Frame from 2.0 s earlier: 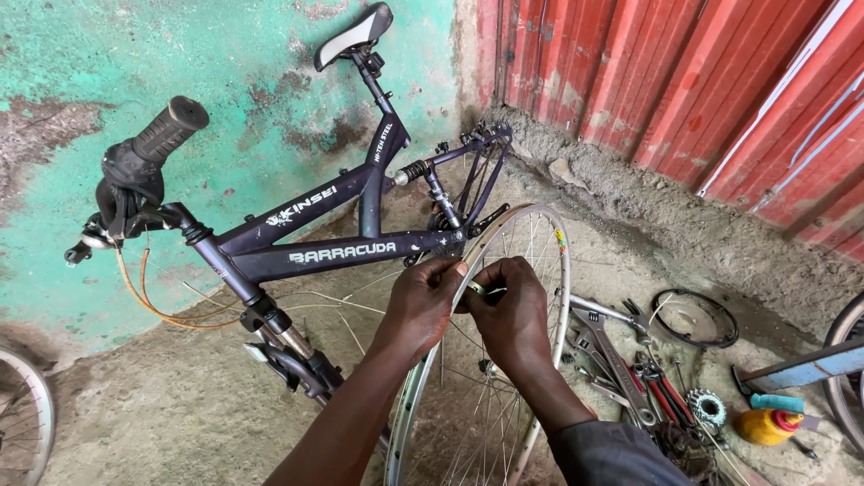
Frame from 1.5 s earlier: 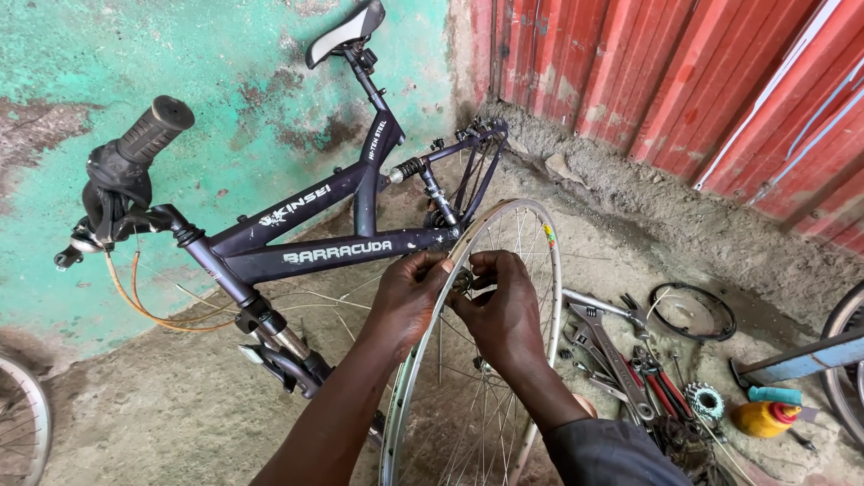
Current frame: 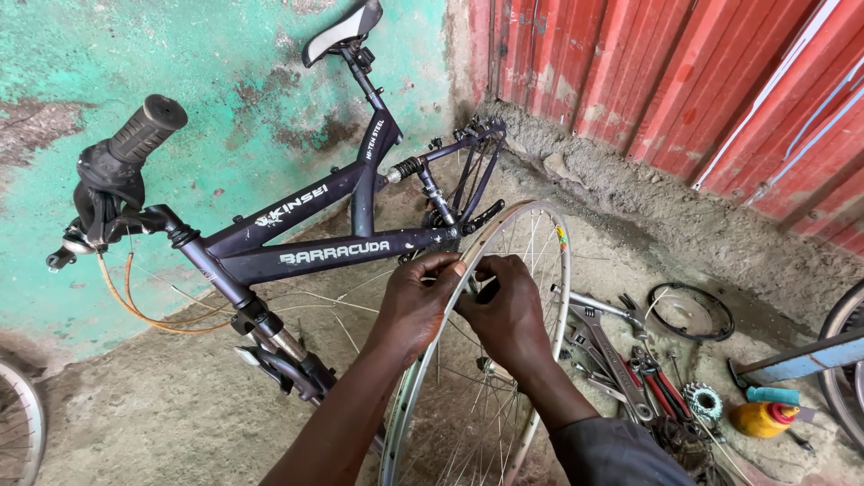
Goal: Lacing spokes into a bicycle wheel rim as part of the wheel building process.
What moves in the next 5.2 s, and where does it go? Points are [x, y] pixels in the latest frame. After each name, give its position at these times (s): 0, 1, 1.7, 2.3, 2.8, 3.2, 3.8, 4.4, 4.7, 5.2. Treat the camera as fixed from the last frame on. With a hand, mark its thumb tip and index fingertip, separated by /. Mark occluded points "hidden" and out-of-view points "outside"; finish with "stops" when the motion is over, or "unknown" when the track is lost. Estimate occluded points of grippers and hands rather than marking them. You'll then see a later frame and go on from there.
small metal spoke wrench: [474, 285] [475, 283] [480, 283] [457, 280] [472, 282] [459, 278] [468, 282] [468, 278] [460, 277] [470, 284]
left hand: [460, 263]/[462, 256] [459, 261]/[461, 254] [465, 262]/[466, 255] [444, 254]/[446, 248] [458, 259]/[460, 253] [445, 254]/[448, 249] [452, 261]/[453, 253] [450, 254]/[449, 247] [444, 251]/[446, 246] [456, 258]/[460, 251]
right hand: [460, 294]/[473, 278] [460, 295]/[477, 281] [468, 288]/[487, 277] [459, 290]/[462, 284] [456, 287]/[471, 281] [456, 295]/[466, 289] [455, 292]/[456, 272] [453, 290]/[470, 267] [457, 289]/[467, 283] [458, 290]/[466, 278]

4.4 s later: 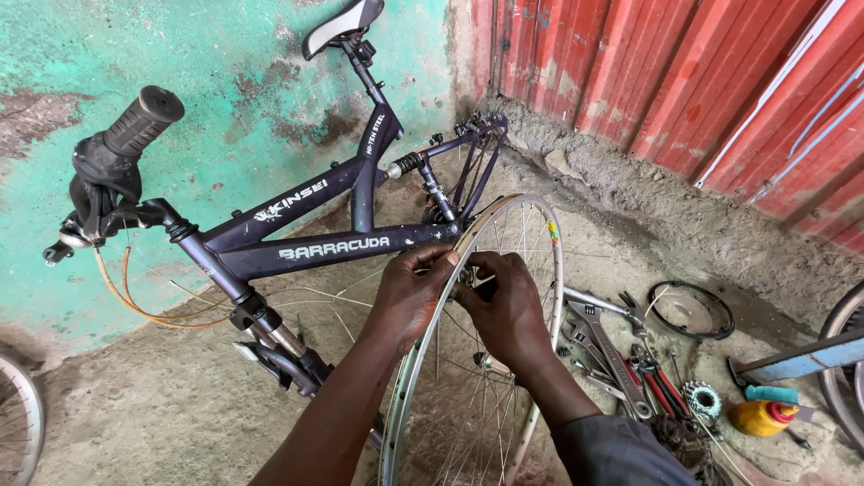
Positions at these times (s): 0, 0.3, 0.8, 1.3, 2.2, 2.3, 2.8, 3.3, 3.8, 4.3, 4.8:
left hand: [450, 251]/[450, 244] [445, 248]/[447, 243] [457, 254]/[460, 247] [446, 249]/[448, 244] [446, 249]/[446, 242] [445, 252]/[446, 245] [449, 252]/[449, 245] [453, 252]/[454, 244] [445, 252]/[449, 244] [451, 258]/[455, 246] [456, 250]/[466, 262]
right hand: [454, 287]/[471, 264] [457, 286]/[467, 281] [459, 287]/[467, 275] [465, 285]/[468, 279] [467, 283]/[466, 284] [467, 279]/[466, 279] [448, 284]/[468, 270] [458, 282]/[475, 276] [456, 277]/[460, 267] [465, 282]/[470, 280] [477, 290]/[488, 288]

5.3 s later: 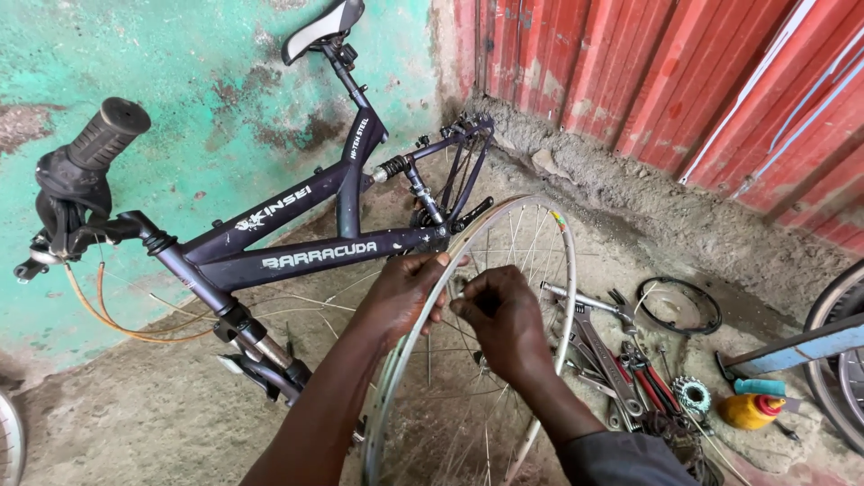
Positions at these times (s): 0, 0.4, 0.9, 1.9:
small metal spoke wrench: [458, 293] [430, 295] [434, 289] [443, 286]
left hand: [442, 258]/[453, 271] [427, 261]/[434, 256] [416, 272]/[425, 266] [435, 269]/[438, 259]
right hand: [456, 308]/[467, 305] [423, 316]/[436, 310] [429, 307]/[433, 297] [438, 297]/[457, 282]

